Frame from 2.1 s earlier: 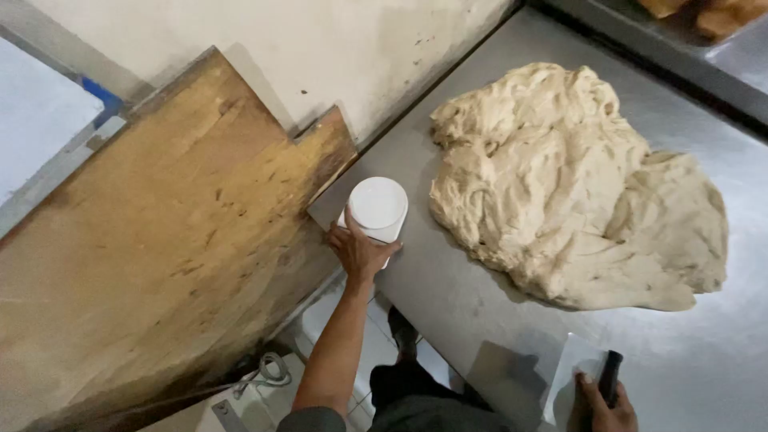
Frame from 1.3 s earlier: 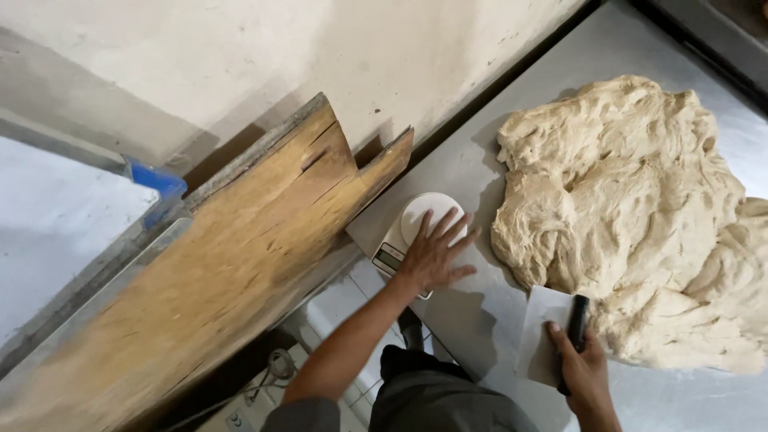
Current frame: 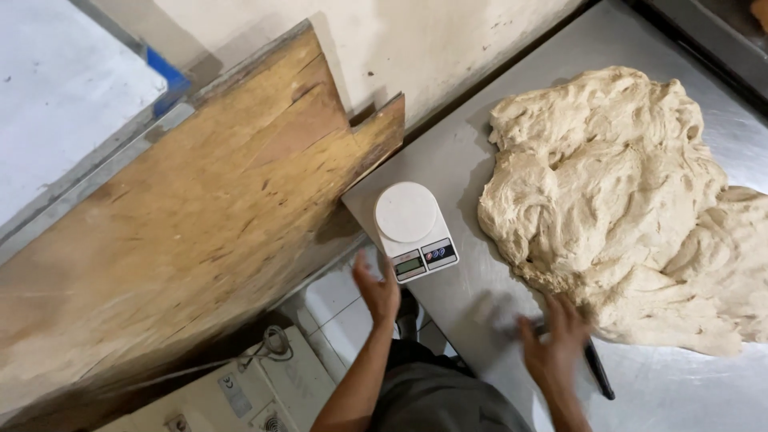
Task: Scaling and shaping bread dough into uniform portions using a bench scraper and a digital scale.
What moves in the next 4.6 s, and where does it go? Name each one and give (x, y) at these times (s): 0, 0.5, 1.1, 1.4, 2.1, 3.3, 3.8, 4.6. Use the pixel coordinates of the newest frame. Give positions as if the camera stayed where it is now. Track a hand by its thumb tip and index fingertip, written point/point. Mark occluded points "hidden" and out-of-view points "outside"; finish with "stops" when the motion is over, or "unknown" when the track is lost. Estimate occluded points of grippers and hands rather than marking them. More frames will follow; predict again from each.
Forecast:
white digital kitchen scale: (415, 230) (415, 230) (415, 230) (390, 220) (408, 216) stops
metal bench scraper with black handle: (571, 358) (569, 353) (569, 353) (569, 353) (569, 353) (559, 249) (490, 187) (529, 223)
left hand: (391, 261)/(362, 252) (397, 279)/(387, 268) (299, 300)/(345, 280) (369, 223)/(353, 218) (411, 196)/(376, 189) (519, 216)/(489, 193) (501, 235)/(486, 219) (529, 280)/(518, 233)
right hand: (521, 320)/(551, 300) (364, 253)/(388, 224) (385, 258)/(393, 230) (418, 228)/(429, 207) (411, 253)/(440, 243) (559, 253)/(578, 241) (503, 199)/(507, 192) (538, 231)/(544, 218)

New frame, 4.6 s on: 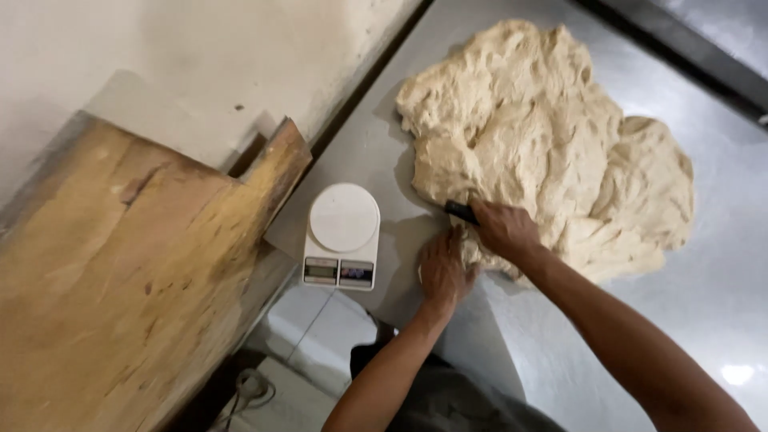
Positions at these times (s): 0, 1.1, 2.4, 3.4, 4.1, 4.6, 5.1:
metal bench scraper with black handle: (463, 215) (482, 236) (526, 308) (628, 311) (642, 332) (485, 313) (493, 315)
long strip of dough: hidden (453, 289) (475, 317) (526, 343) (532, 337) (530, 337) (536, 340)
left hand: (478, 268)/(456, 226) (499, 293)/(492, 249) (498, 377)/(510, 349) (483, 359)/(472, 296) (455, 320)/(493, 276) (432, 333)/(455, 297) (432, 317)/(460, 290)
right hand: (474, 219)/(475, 204) (495, 240)/(497, 231) (529, 307)/(534, 302) (610, 316)/(609, 288) (639, 319)/(648, 321) (481, 311)/(502, 300) (493, 312)/(519, 307)

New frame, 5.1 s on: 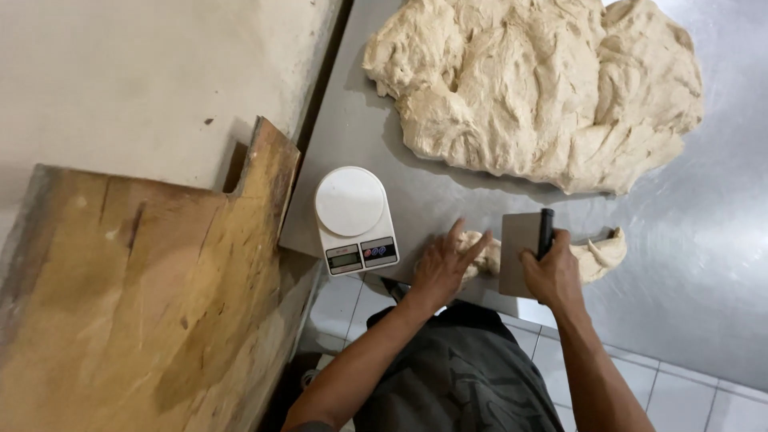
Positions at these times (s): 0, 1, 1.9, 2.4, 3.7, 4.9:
metal bench scraper with black handle: (526, 253) (485, 256) (518, 267) (507, 268) (467, 230) (478, 262)
rounded dough portion: hidden (392, 214) (348, 201) (356, 188) (437, 246) (352, 199)
left hand: (466, 273)/(486, 239) (413, 236)/(387, 190) (479, 284)/(477, 271) (384, 206)/(346, 171) (452, 267)/(452, 244) (443, 265)/(447, 243)
right hand: (525, 251)/(550, 238) (479, 250)/(500, 252) (512, 272)/(530, 253) (501, 268)/(517, 259) (465, 247)/(483, 230) (473, 264)/(493, 246)

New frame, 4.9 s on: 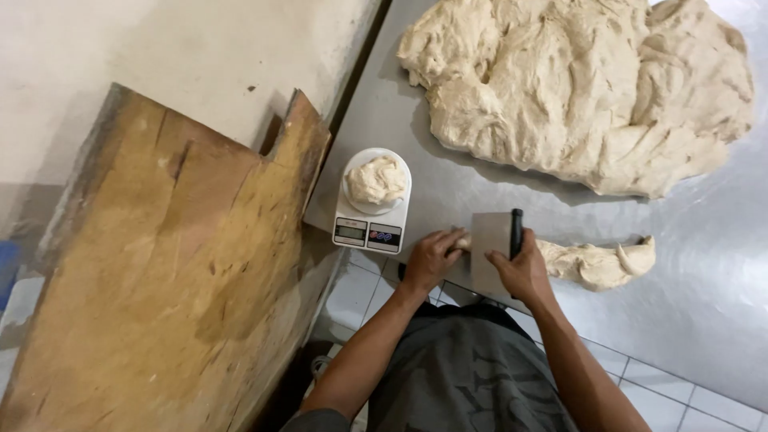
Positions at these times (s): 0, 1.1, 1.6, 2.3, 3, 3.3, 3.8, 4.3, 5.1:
metal bench scraper with black handle: (496, 252) (504, 252) (485, 253) (467, 245) (483, 258) (475, 255) (467, 254) (457, 245) (660, 318)
rounded dough portion: (376, 181) (376, 181) (376, 181) (376, 181) (376, 181) (376, 181) (376, 181) (376, 181) (369, 157)
left hand: (459, 252)/(465, 231) (458, 251)/(469, 232) (456, 245)/(457, 238) (388, 193)/(387, 190) (454, 246)/(454, 239) (449, 251)/(446, 243) (442, 252)/(440, 244) (420, 223)/(422, 211) (364, 143)/(361, 149)
right hand: (490, 253)/(512, 238) (496, 252)/(515, 241) (478, 255)/(500, 243) (462, 247)/(483, 235) (475, 260)/(496, 244) (467, 258)/(492, 235) (462, 260)/(486, 233) (454, 251)/(473, 234) (670, 317)/(680, 331)

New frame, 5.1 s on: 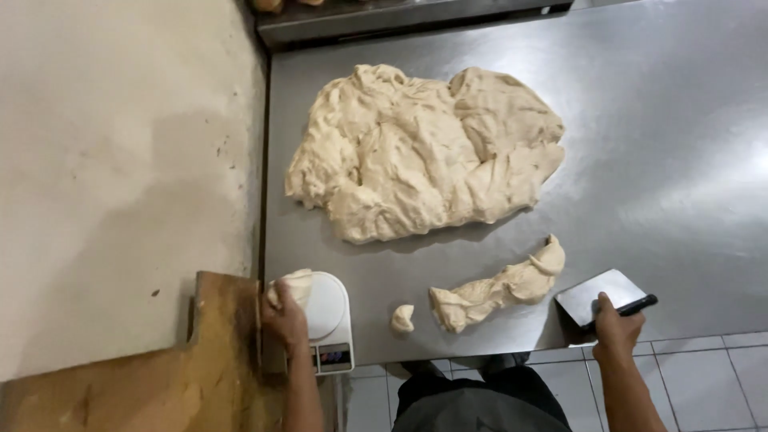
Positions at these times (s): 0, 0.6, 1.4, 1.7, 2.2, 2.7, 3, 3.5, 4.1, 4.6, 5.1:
metal bench scraper with black handle: (602, 300) (603, 275) (603, 275) (603, 275) (603, 275) (603, 275) (603, 275) (603, 275) (576, 289) (485, 273) (499, 279)
rounded dough portion: (292, 289) (729, 354) outside outside outside outside outside hidden hidden hidden hidden
lumpy dough portion: hidden hidden hidden hidden hidden hidden hidden hidden hidden (460, 301) (371, 307)
left hand: (279, 281)/(282, 285) outside/(744, 357) outside outside outside outside outside (736, 384)/(705, 369) (517, 325)/(474, 286) (483, 318)/(464, 287) (383, 321)/(358, 299)
right hand: (604, 297)/(622, 303) outside/(693, 295) outside outside outside outside outside (684, 295)/(693, 301) (583, 283)/(590, 271) (491, 286)/(500, 272) (488, 272)/(496, 269)

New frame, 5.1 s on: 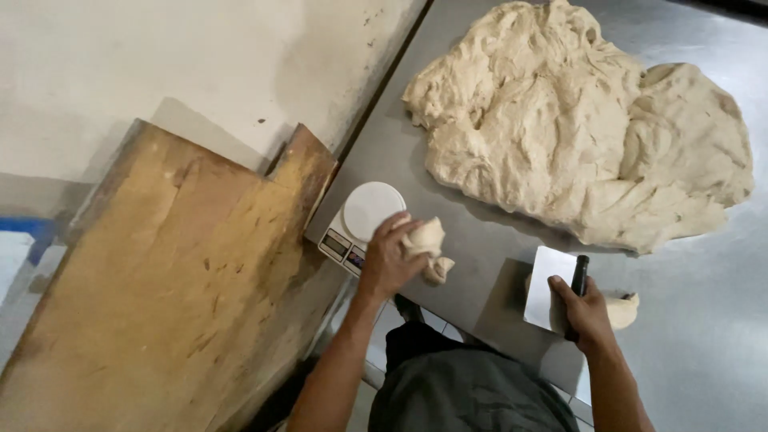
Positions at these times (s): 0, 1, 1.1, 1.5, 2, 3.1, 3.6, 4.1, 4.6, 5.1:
metal bench scraper with black handle: (556, 289) (553, 285) (550, 284) (538, 281) (576, 291) (485, 263) (482, 271) (519, 271) (493, 275) (477, 257)
small dough scrap: (439, 269) (449, 253) (445, 245) hidden hidden hidden hidden hidden hidden hidden
lumpy dough portion: (422, 238) (387, 207) stops
left hand: (429, 256)/(418, 224) (442, 261)/(444, 245) (438, 257)/(439, 236) (404, 216)/(384, 187) (490, 261)/(486, 251) (463, 273)/(468, 261) (392, 209)/(393, 202) (458, 264)/(466, 251) (464, 267)/(461, 261) (440, 255)/(441, 246)
right hand: (552, 276)/(560, 279) (550, 272)/(557, 275) (547, 271)/(555, 274) (534, 269)/(544, 276) (575, 278)/(581, 276) (485, 270)/(504, 249) (478, 264)/(494, 251) (512, 268)/(524, 259) (484, 275)/(505, 265) (472, 262)/(494, 244)

